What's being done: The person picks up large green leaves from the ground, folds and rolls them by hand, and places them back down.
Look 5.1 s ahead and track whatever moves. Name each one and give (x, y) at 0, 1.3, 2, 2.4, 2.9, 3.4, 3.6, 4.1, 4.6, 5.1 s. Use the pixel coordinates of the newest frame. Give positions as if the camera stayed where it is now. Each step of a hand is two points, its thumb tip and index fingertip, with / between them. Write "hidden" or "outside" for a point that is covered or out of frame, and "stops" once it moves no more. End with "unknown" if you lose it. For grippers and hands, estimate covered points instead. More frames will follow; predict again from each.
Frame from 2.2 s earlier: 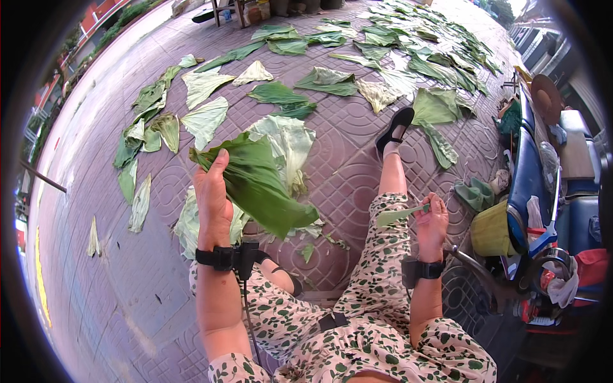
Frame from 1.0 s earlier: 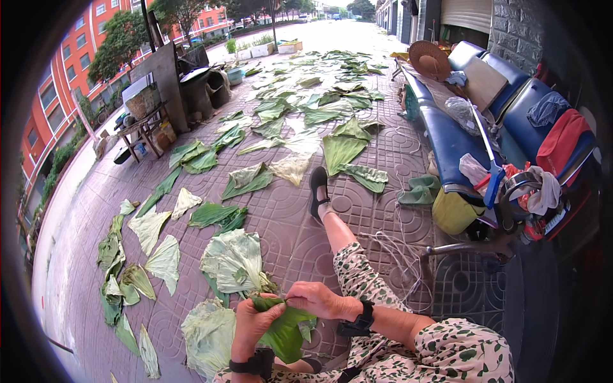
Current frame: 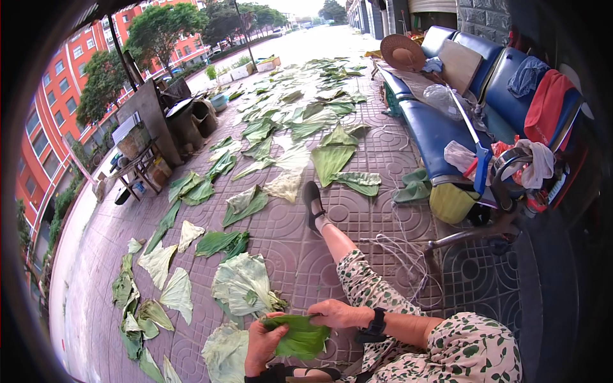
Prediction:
large green leaf: (300, 336) (288, 313) (228, 359) stops
left hand: (287, 324)/(287, 318) (242, 317)/(240, 310) outside/(232, 375) outside outside (227, 295)/(225, 283) (246, 299)/(245, 292) (237, 305)/(235, 296) (222, 320)/(219, 311) (212, 332)/(207, 323)
right hand: (314, 324)/(311, 318) (337, 307)/(336, 303) (359, 284)/(358, 283) (357, 285)/(356, 283) (350, 289)/(349, 288) (353, 291)/(350, 290) (352, 291)/(350, 290) (351, 288)/(350, 287) (316, 303)/(316, 302) (291, 315)/(293, 313)

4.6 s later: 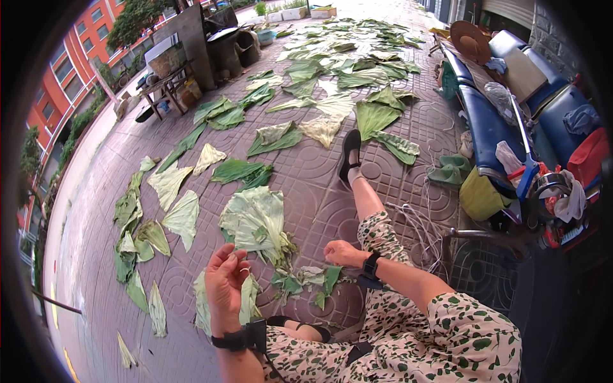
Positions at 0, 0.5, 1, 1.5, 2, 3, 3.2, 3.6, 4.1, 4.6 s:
small pale green leaf: hidden (251, 227) (248, 221) (246, 220) (256, 238) (312, 264) (310, 262) (309, 264) (296, 266) (281, 270)
left hand: (231, 257)/(230, 246) (218, 269)/(214, 257) (215, 274)/(211, 262) (215, 264)/(212, 253) (263, 248)/(266, 248) (283, 256)/(287, 255) (282, 258)/(286, 257) (278, 259)/(280, 256) (269, 258)/(270, 254) (261, 257)/(262, 252)
right hand: (327, 257)/(327, 256) (296, 263)/(298, 262) (282, 255)/(289, 255) (283, 249)/(287, 249) (291, 266)/(295, 263) (330, 246)/(319, 250) (331, 245)/(325, 248) (330, 253)/(329, 257) (337, 245)/(336, 249) (366, 237)/(364, 237)

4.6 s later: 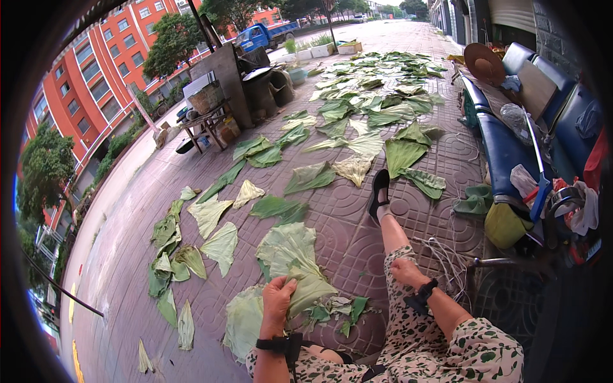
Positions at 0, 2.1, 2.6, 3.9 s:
small pale green leaf: (308, 289) (269, 285) (262, 286) (254, 324)
left hand: (293, 280)/(295, 277) (254, 280)/(250, 276) (247, 282)/(243, 280) (244, 345)/(245, 346)

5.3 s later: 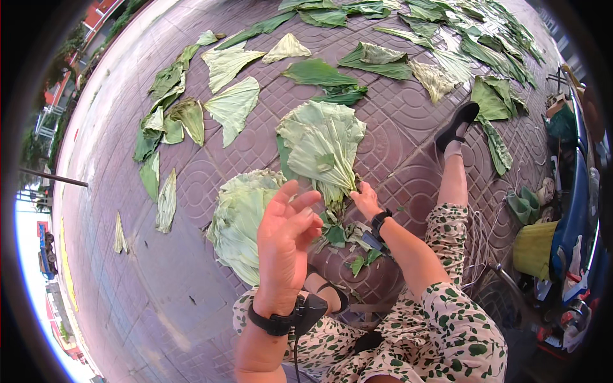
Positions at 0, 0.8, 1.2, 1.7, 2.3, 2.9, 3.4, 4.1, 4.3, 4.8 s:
olive fan-shaped leaf: (331, 153) (358, 178) (375, 192) (343, 202) (398, 237) (383, 235) (406, 279) (411, 286) (417, 297) (415, 304)
pale leaf with long stem: hidden hidden (403, 221) (373, 293) stops
left hand: (305, 211)/(296, 185) (345, 205)/(338, 193) (358, 209)/(359, 215) (345, 211)/(348, 210) (346, 211)/(340, 201) (289, 204)/(291, 198) (349, 231)/(354, 223) (373, 254)/(374, 242) (396, 265)/(394, 256) (382, 261)/(360, 212)
right hand: (353, 192)/(361, 184) (377, 217)/(373, 207) (386, 251)/(382, 238) (375, 254)/(377, 243) (395, 260)/(388, 245) (394, 255)/(387, 239) (440, 233)/(433, 217) (418, 250)/(421, 226) (394, 267)/(395, 250) (408, 261)/(406, 260)

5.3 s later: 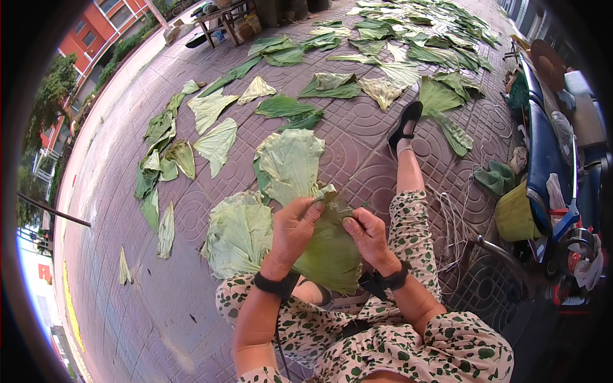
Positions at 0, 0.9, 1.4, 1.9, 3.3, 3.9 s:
olive fan-shaped leaf: (330, 244) (328, 230) (321, 234) (304, 220) (314, 180) (393, 150)
left hand: (320, 209)/(320, 207) (304, 199)/(303, 198) (297, 198)/(296, 198) (277, 190)/(278, 191) (292, 176)/(300, 177) (359, 116)/(369, 124)
right hand: (344, 223)/(346, 226) (351, 216)/(348, 225) (352, 217)/(349, 226) (404, 194)/(399, 200) (332, 252)/(324, 226) (418, 217)/(415, 203)

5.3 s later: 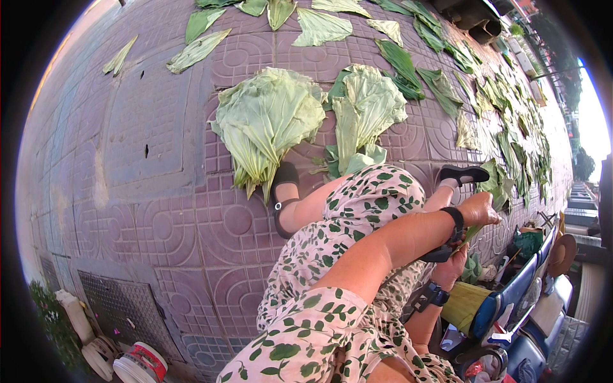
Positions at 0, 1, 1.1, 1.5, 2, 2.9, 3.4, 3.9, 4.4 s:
olive fan-shaped leaf: (474, 228) (501, 166) (501, 162) (440, 59) (259, 96) (382, 114) stops
pale leaf with long stem: (351, 144) (351, 144) (351, 144) (351, 144) (351, 144) (351, 144) (365, 162) (372, 166) (426, 171)
left hand: (496, 220)/(486, 211) (484, 153)/(485, 151) (478, 143)/(479, 140) (399, 57)/(403, 47) (242, 113)/(243, 112) (421, 70)/(424, 68) (425, 111)/(424, 104) (445, 134)/(443, 125) (430, 141)/(416, 148)
right hand: (466, 243)/(461, 236) (427, 238)/(426, 236) (425, 238)/(424, 235) (428, 243)/(427, 240) (428, 243)/(427, 240) (425, 240)/(425, 237) (348, 199)/(352, 185) (364, 182)/(362, 169) (386, 207)/(403, 182)

